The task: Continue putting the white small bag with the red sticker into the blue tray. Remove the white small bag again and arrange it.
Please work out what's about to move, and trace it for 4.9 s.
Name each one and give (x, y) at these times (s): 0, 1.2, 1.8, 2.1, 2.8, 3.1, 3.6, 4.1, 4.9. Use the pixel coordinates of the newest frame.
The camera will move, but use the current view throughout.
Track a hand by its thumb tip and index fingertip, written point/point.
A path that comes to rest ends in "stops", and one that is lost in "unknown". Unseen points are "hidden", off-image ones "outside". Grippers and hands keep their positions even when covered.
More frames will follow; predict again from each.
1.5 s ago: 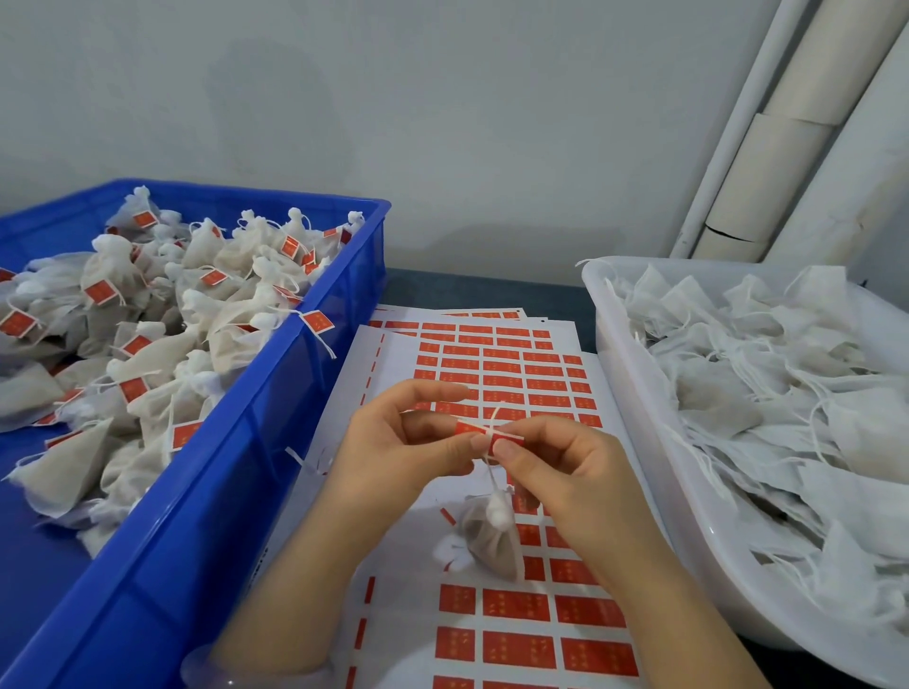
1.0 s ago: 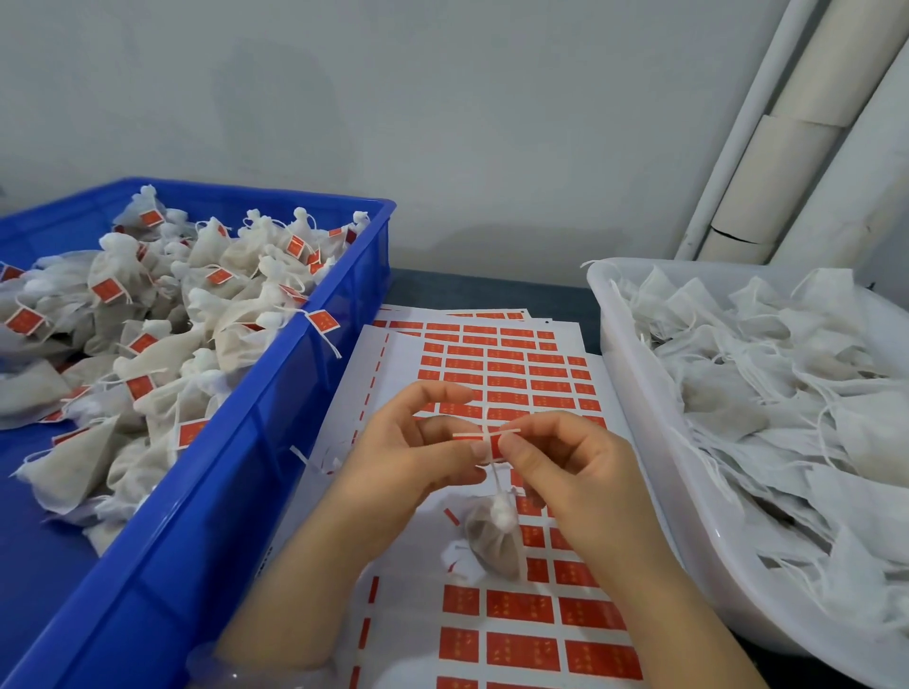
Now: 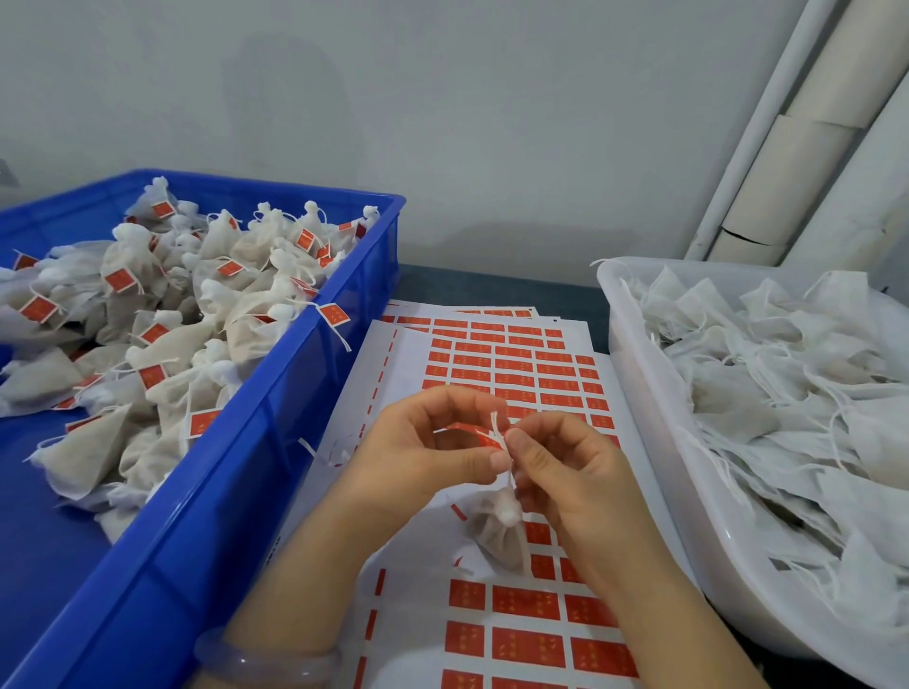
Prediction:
small white bag with red sticker tag: (497, 528) (497, 529) (497, 527) (500, 528) (499, 523) (484, 441) (275, 273) hidden hidden
left hand: (508, 458)/(510, 414) (507, 452)/(515, 430) (504, 437)/(508, 415) (504, 440)/(513, 432) (497, 409)/(502, 410) (371, 353)/(415, 362) (360, 351)/(385, 358) (356, 354)/(383, 362) (402, 360)/(402, 350)
right hand: (515, 446)/(496, 434) (524, 444)/(494, 434) (506, 431)/(505, 433) (506, 433)/(507, 451) (501, 431)/(503, 431) (477, 353)/(484, 363) (318, 249)/(318, 254) (368, 274)/(370, 252) (638, 313)/(626, 322)

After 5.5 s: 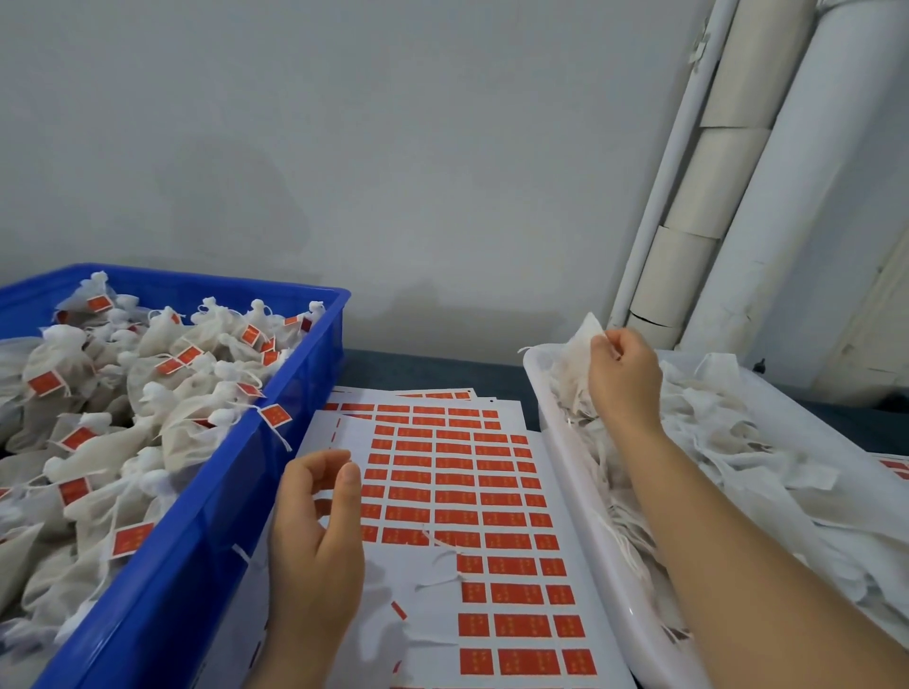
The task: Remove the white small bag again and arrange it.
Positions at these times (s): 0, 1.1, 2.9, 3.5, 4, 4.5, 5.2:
small white drawstring bag: (575, 369) (416, 567) (418, 574) (407, 562) (406, 566) (412, 550) (422, 546)
left hand: (346, 459)/(353, 459) (402, 496)/(408, 491) (403, 498)/(404, 518) (390, 462)/(370, 486) (391, 473)/(372, 500) (363, 434)/(381, 431) (444, 521)/(440, 499)
right hand: (605, 336)/(592, 339) (406, 492)/(400, 487) (407, 543)/(399, 519) (384, 495)/(382, 497) (392, 509)/(371, 557) (399, 500)/(396, 467) (459, 467)/(439, 507)

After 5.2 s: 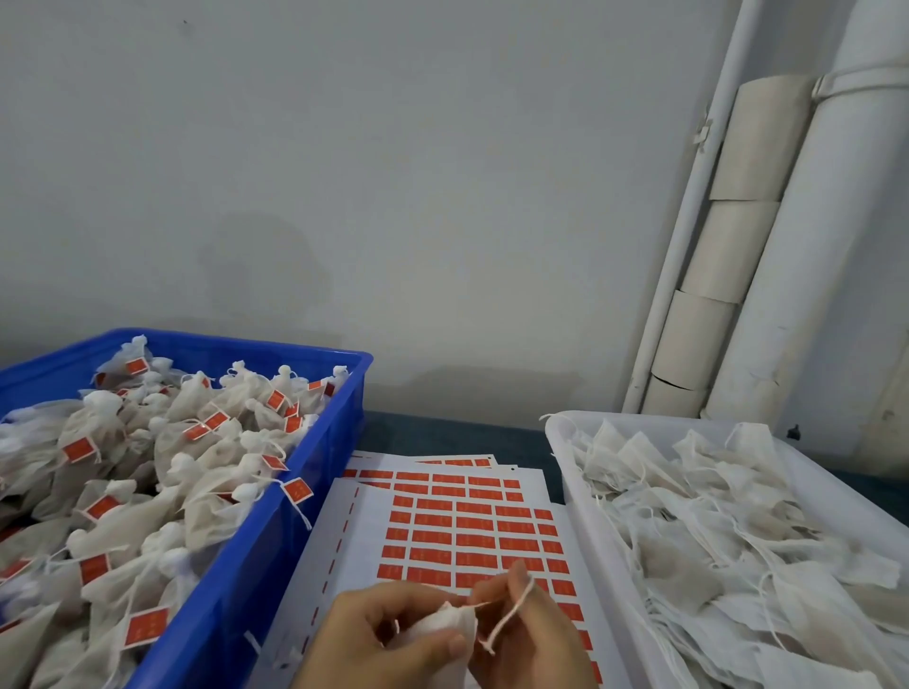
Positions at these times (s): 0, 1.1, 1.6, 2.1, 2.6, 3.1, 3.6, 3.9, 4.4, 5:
small white drawstring bag: (443, 642) (437, 629) (443, 621) (438, 606) (430, 620) (445, 632) (446, 665) (438, 682) (434, 688) (429, 679)
left hand: (467, 614)/(462, 587) (440, 660)/(429, 617) (441, 605)/(458, 586) (433, 588)/(434, 568) (423, 589)/(431, 577) (441, 591)/(446, 566) (468, 628)/(462, 585) (463, 641)/(462, 592) (458, 647)/(455, 600) (455, 629)/(457, 586)
right hand: (481, 549)/(461, 596) (437, 632)/(428, 595) (439, 598)/(448, 616) (436, 596)/(436, 613) (428, 613)/(417, 633) (447, 616)/(439, 619) (466, 607)/(447, 599) (448, 613)/(439, 597) (444, 619)/(428, 625) (435, 607)/(428, 599)

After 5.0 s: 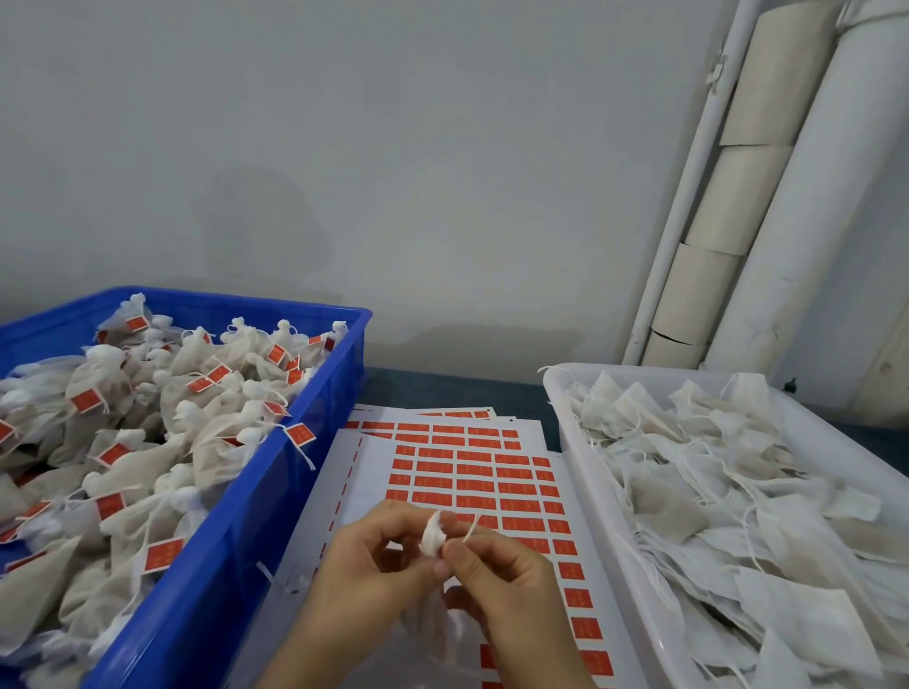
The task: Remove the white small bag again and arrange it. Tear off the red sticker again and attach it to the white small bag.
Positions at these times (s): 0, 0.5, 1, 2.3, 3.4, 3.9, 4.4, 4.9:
small white drawstring bag: (430, 599) (452, 587) (441, 618) (424, 638) (426, 622) (428, 621) (430, 618) (435, 617)
left hand: (454, 558)/(456, 520) (471, 557)/(469, 509) (463, 559)/(460, 528) (447, 543)/(450, 541) (437, 519)/(462, 544) (431, 520)/(450, 540) (436, 520)/(452, 534) (432, 514)/(454, 535)
right hand: (435, 538)/(429, 530) (455, 536)/(445, 518) (453, 542)/(442, 515) (444, 537)/(420, 546) (442, 549)/(441, 538) (447, 552)/(454, 544) (454, 561)/(456, 549) (442, 551)/(457, 532)

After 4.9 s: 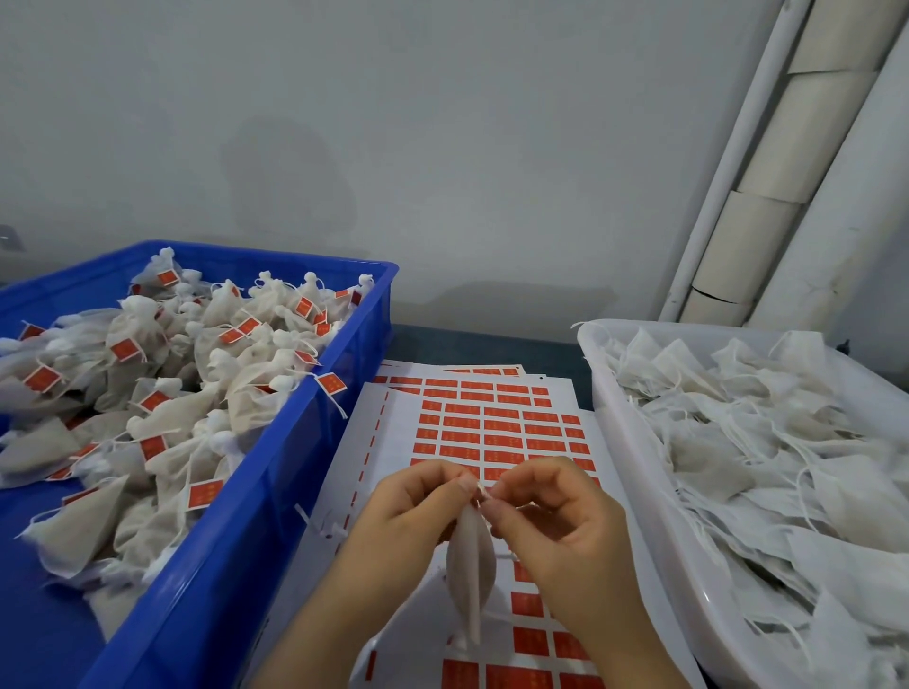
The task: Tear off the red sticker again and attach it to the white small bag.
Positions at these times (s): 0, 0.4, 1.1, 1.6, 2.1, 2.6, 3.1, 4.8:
small white drawstring bag: (470, 564) (459, 561) (483, 547) (477, 564) (479, 557) (486, 558) (465, 559) (473, 535)
left hand: (465, 465)/(488, 486) (459, 461)/(478, 478) (464, 465)/(478, 472) (456, 470)/(493, 494) (463, 472)/(481, 482) (500, 513)/(505, 478) (483, 504)/(483, 489) (479, 496)/(479, 510)
right hand: (477, 501)/(493, 482) (481, 507)/(498, 489) (485, 483)/(491, 494) (468, 497)/(481, 490) (474, 494)/(483, 499) (494, 483)/(497, 490) (500, 486)/(503, 479) (474, 481)/(462, 497)

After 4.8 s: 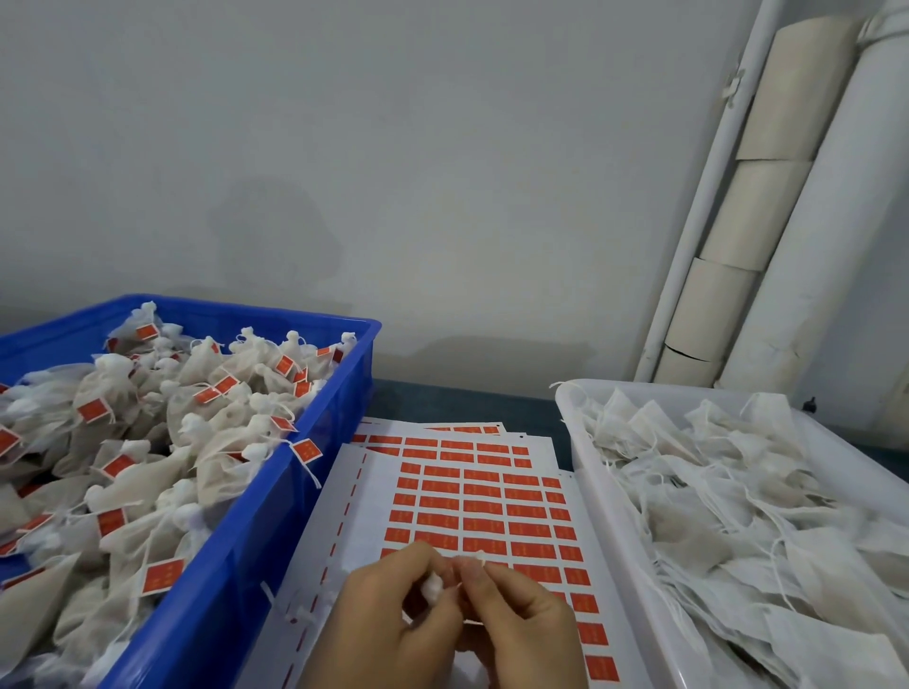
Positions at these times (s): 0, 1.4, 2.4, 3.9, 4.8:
small white drawstring bag: (447, 618) (434, 654) (437, 666) (339, 615) (363, 676)
left hand: (455, 573)/(454, 590) (444, 571)/(440, 583) (446, 583)/(450, 600) (335, 528)/(340, 534) (386, 554)/(389, 567)
right hand: (450, 556)/(436, 576) (489, 544)/(457, 553) (496, 547)/(468, 558) (482, 499)/(475, 492) (497, 613)/(467, 607)

